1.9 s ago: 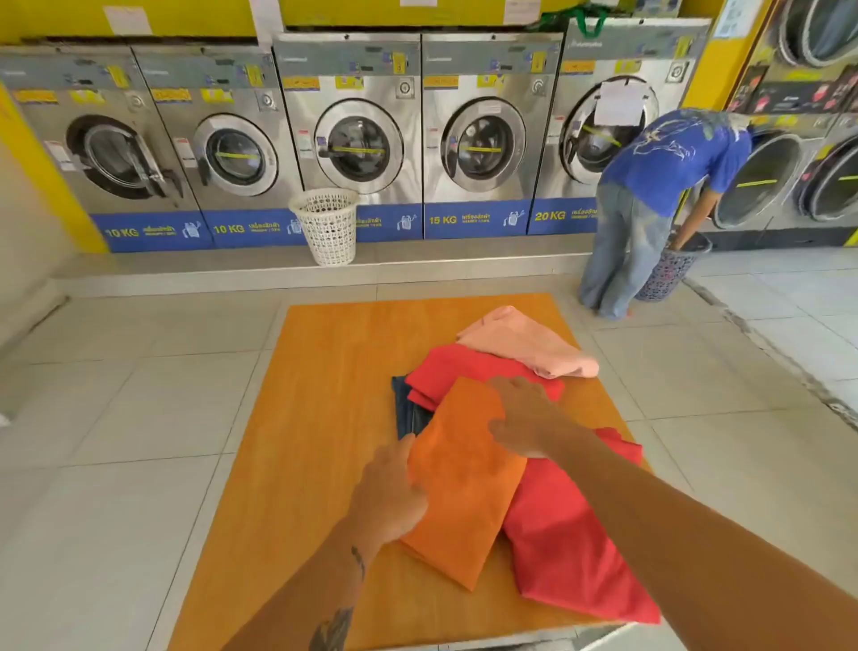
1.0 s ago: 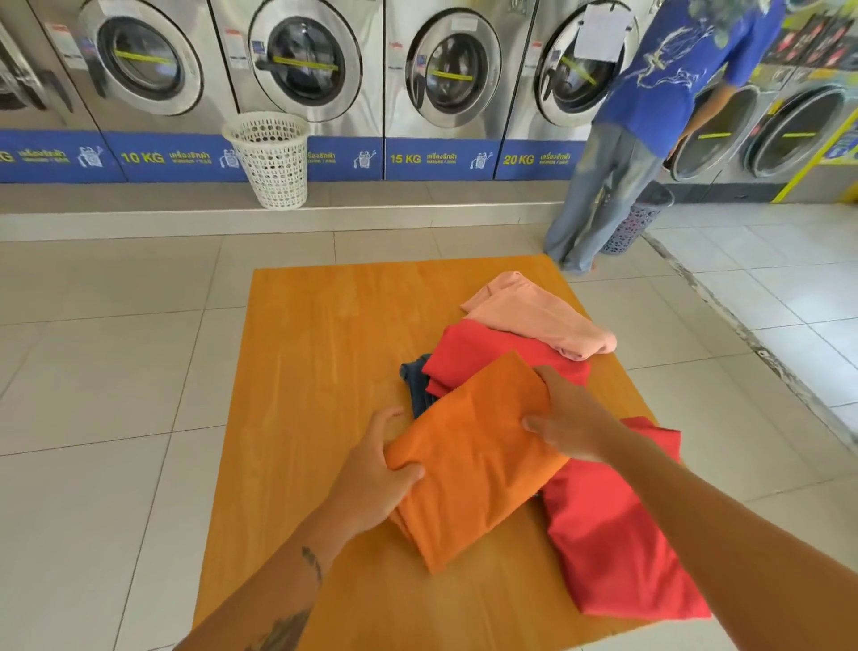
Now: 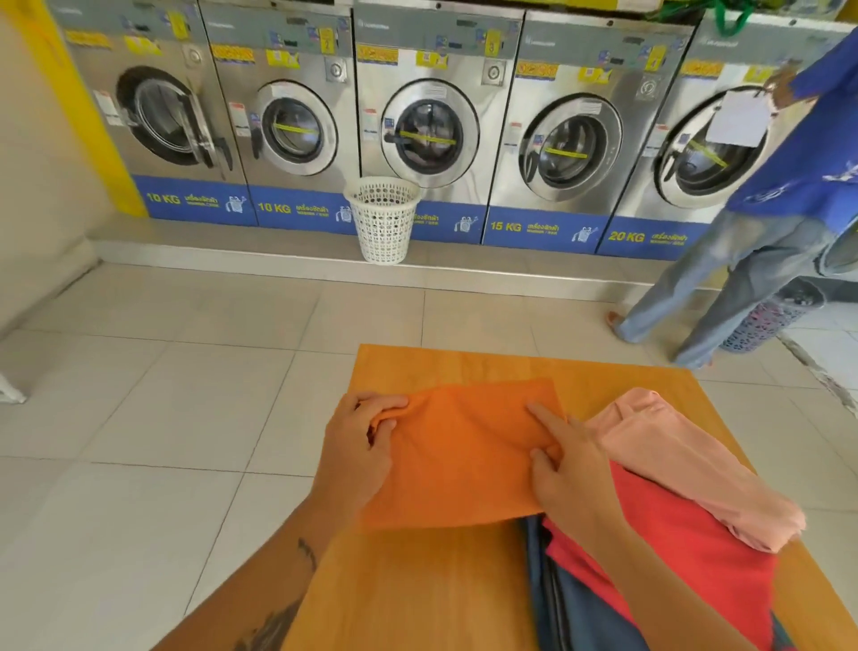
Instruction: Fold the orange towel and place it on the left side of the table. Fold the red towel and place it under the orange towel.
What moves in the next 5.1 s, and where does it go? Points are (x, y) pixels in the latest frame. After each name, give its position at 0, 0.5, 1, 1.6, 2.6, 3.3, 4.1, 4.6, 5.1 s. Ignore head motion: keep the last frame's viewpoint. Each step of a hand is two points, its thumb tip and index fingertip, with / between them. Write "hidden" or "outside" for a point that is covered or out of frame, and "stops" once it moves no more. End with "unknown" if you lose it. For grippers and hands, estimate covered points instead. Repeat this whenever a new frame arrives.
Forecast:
folded orange towel: (463, 454) (428, 400) (427, 401) (431, 391) stops
folded red towel: (677, 557) (677, 557) (677, 557) (677, 557) (655, 556) (512, 522) (428, 480) (417, 488) (411, 488)
left hand: (390, 419)/(409, 401) (408, 397)/(401, 363) (416, 418)/(408, 384) (565, 494)/(589, 493) (606, 534)/(633, 491) (466, 512)/(473, 464) (372, 484)/(374, 436) (386, 513)/(381, 459) (386, 508)/(384, 456)
right hand: (539, 452)/(528, 403) (453, 418)/(454, 387) (462, 435)/(461, 396) (721, 567)/(712, 518) (710, 592)/(729, 542) (583, 551)/(563, 490) (477, 491)/(470, 440) (456, 523)/(460, 476) (462, 531)/(463, 479)

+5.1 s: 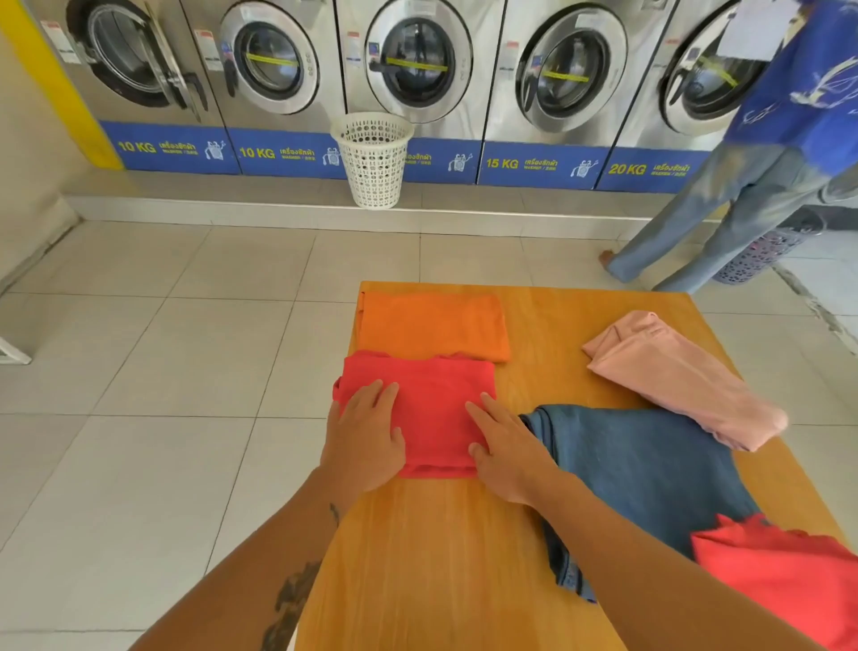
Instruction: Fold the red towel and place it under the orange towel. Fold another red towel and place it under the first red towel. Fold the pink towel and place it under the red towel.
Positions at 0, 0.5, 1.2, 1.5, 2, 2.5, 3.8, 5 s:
folded red towel: (784, 580) (784, 580) (784, 580) outside outside (816, 638) (406, 564) (414, 529)
left hand: (399, 424)/(393, 379) (672, 524)/(705, 490) (826, 573)/(824, 509) (820, 612)/(857, 542) (807, 598)/outside (642, 522)/(647, 436) (331, 539)/(340, 492) (616, 406)/(612, 361)
right hand: (471, 440)/(469, 397) (760, 547)/(744, 496) outside outside outside (798, 586)/(794, 482) (443, 556)/(440, 488) (810, 458)/(815, 436)

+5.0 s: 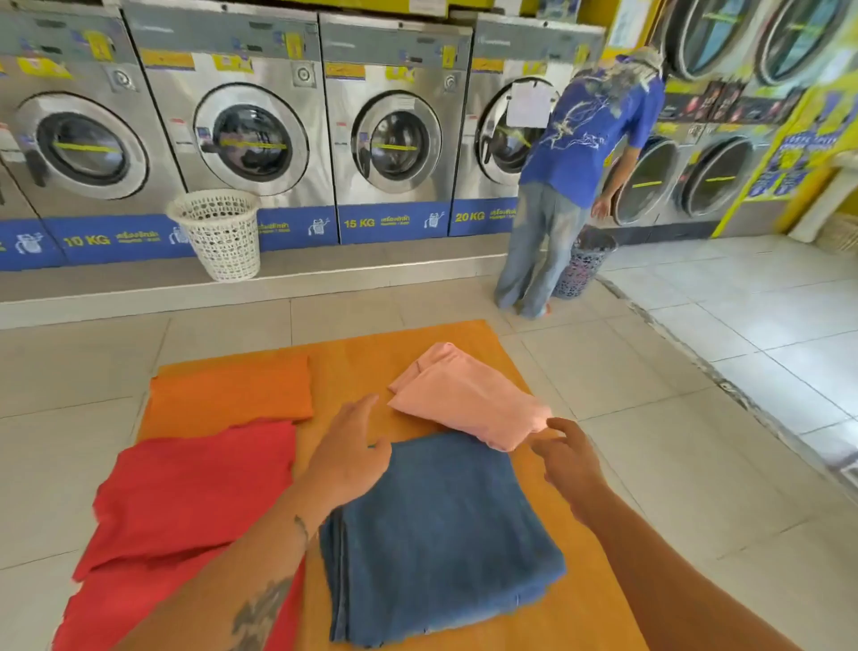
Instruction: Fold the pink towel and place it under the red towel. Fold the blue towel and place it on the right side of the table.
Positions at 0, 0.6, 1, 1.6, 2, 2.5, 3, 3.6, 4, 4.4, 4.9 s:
folded pink towel: (469, 396) (474, 397) (473, 399) (365, 449) outside outside outside stops
folded blue denim jeans: (436, 534) (436, 534) (436, 534) (436, 534) (436, 534) (436, 534) (436, 534) (436, 534) (433, 525) (437, 498) (432, 373)
left hand: (380, 440)/(379, 398) (427, 372)/(440, 372) (453, 380)/(448, 351) (309, 440)/(293, 390) outside/(20, 638) outside outside (352, 536)/(349, 479) (385, 544)/(341, 496) (399, 500)/(373, 452) (403, 364)/(381, 337)
right hand: (534, 445)/(543, 425) (518, 395)/(551, 385) (514, 388)/(538, 360) (433, 421)/(427, 363) (259, 640)/(253, 531) outside/(239, 637) outside/(258, 630) (476, 533)/(479, 479) (506, 504)/(510, 469) (483, 480)/(491, 423) (467, 362)/(476, 323)

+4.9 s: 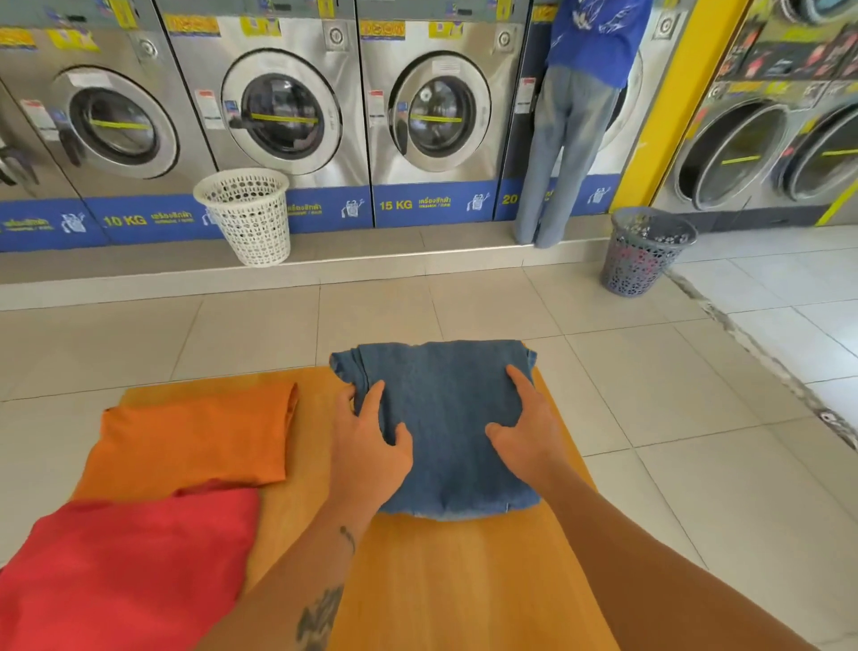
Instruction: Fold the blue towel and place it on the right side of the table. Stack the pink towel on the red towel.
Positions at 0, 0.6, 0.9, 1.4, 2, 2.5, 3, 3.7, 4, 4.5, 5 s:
folded pink towel: outside outside outside outside outside outside outside outside outside outside (128, 436)
left hand: (403, 422)/(376, 380) (394, 421)/(377, 394) (387, 446)/(374, 418) outside/(302, 630) outside outside outside outside outside outside (43, 406)/(64, 386)
right hand: (492, 424)/(509, 366) (491, 425)/(507, 385) (471, 484)/(471, 442) (468, 562)/(459, 494) outside outside outside outside outside outside (201, 412)/(197, 360)

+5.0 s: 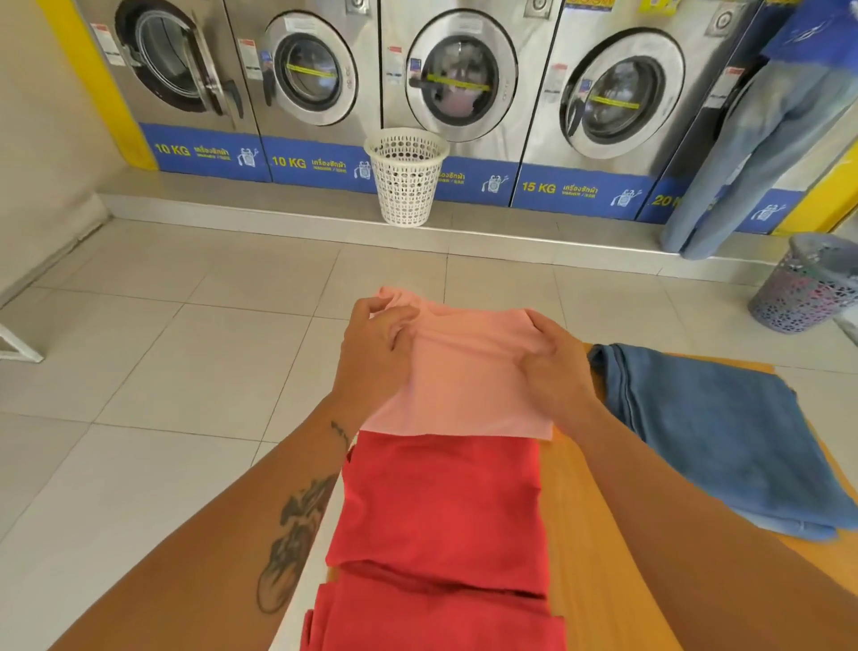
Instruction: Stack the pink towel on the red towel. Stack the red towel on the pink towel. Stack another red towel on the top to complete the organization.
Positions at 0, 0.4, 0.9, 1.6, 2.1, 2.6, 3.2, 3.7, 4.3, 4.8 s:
folded red towel: (442, 510) (442, 510) (442, 510) (454, 507) (458, 507) (473, 352) (460, 366) (456, 367) (464, 391) (464, 391)
folded red towel: (436, 620) (436, 620) (436, 620) (436, 620) (436, 620) (436, 620) (436, 620) (436, 620) (428, 645) (433, 617)
folded pink towel: (463, 369) (459, 379) (451, 432) stops
left hand: (405, 326)/(415, 312) (410, 367)/(423, 349) (369, 395)/(379, 362) (387, 510)/(378, 447) (404, 494)/(390, 433) (416, 343)/(409, 286) (419, 368)/(418, 325) (419, 385)/(419, 341) outside/(332, 599) outside/(368, 570)
right hand: (534, 363)/(526, 313) (521, 382)/(518, 336) (541, 411)/(566, 363) (506, 495)/(538, 460) (506, 512)/(542, 435) (526, 360)/(548, 299) (508, 377)/(511, 354) (503, 399)/(512, 365) outside/(549, 602) outside/(533, 549)

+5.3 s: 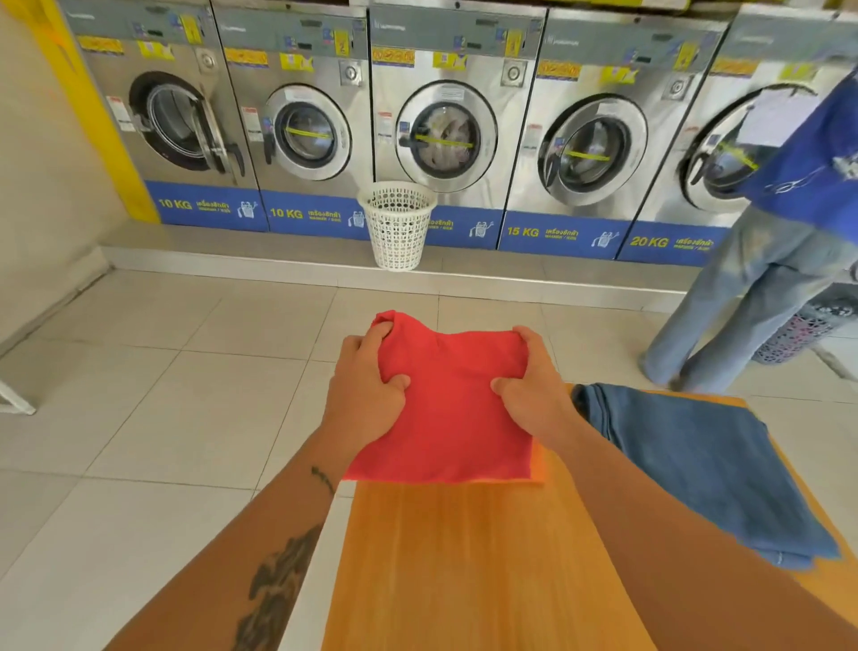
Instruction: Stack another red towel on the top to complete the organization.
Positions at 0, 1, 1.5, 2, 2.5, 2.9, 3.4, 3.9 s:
folded red towel: (445, 403) (454, 435) (446, 440) (447, 445) (444, 429) (446, 424) (447, 427) (449, 438)
left hand: (406, 367)/(387, 316) (410, 355)/(417, 323) (402, 343)/(410, 355) (403, 355)/(408, 366) (377, 393)/(361, 391) (378, 409)/(375, 408) (436, 378)/(435, 355) (429, 387)/(428, 366)
right hand: (499, 379)/(516, 324) (520, 386)/(518, 364) (522, 378)/(515, 381) (529, 379)/(516, 370) (481, 404)/(482, 375) (493, 407)/(509, 378) (470, 402)/(481, 368) (480, 409)/(486, 373)

